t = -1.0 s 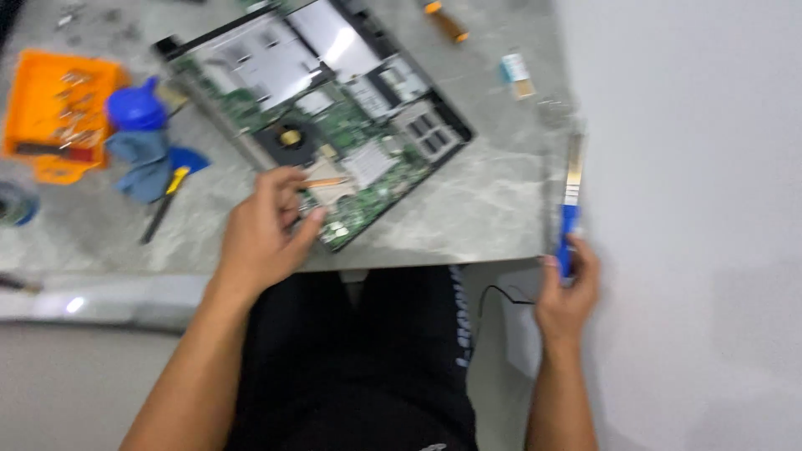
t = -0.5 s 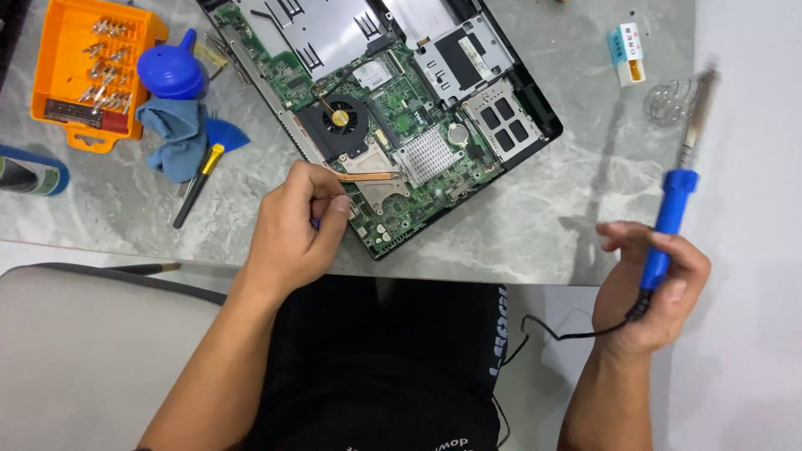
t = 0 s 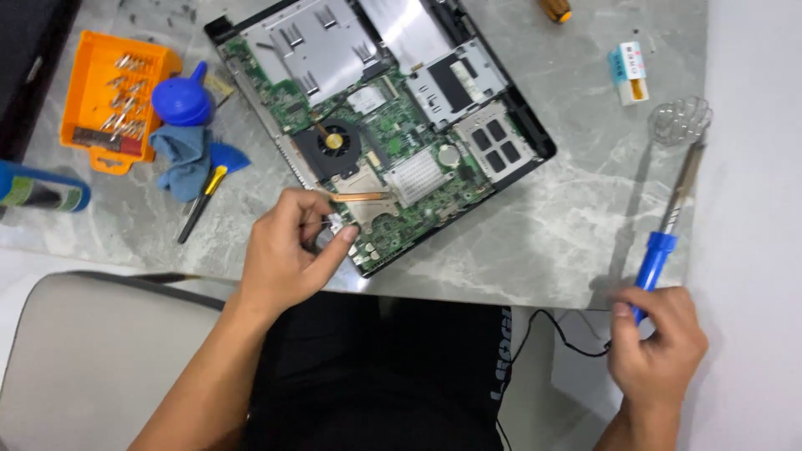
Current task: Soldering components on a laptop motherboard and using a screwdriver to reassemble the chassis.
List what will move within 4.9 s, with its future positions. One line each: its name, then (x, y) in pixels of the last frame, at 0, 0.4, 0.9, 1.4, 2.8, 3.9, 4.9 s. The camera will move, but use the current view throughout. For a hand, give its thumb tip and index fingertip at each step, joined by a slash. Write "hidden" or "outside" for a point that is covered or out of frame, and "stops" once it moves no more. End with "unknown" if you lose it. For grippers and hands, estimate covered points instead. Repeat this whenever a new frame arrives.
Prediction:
blue-handled soldering iron: (663, 241) (659, 250) (662, 228) (665, 210) stops
small blue solder wire spool: (331, 225) hidden hidden hidden hidden (468, 268) (599, 140)
left hand: (349, 226)/(325, 215) (381, 286)/(334, 231) (375, 272)/(336, 235) (361, 260)/(338, 221) (351, 252)/(338, 225) (468, 283)/(450, 244) (467, 228)/(489, 200)
right hand: (626, 303)/(613, 301) (626, 309)/(612, 304) (634, 286)/(618, 281) (636, 265)/(620, 262) (624, 266)/(637, 230) (467, 269)/(473, 248) (585, 142)/(603, 135)

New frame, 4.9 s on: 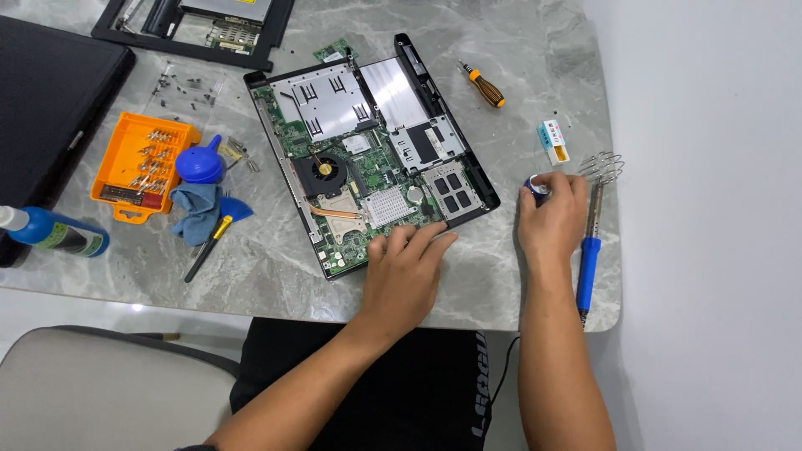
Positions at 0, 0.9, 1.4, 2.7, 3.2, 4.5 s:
open laptop chassis with motherboard: (371, 157) (375, 161) (373, 177) (377, 212) (388, 194) (384, 197)
left hand: (436, 259)/(452, 235) (345, 277)/(286, 223) (320, 293)/(269, 224) (266, 117)/(280, 101) (281, 92)/(266, 68) (251, 110)/(240, 68)
right hand: (526, 191)/(538, 185) (442, 127)/(460, 123) (473, 152)/(474, 150) (504, 288)/(504, 266) (470, 296)/(491, 267) (449, 302)/(485, 278)

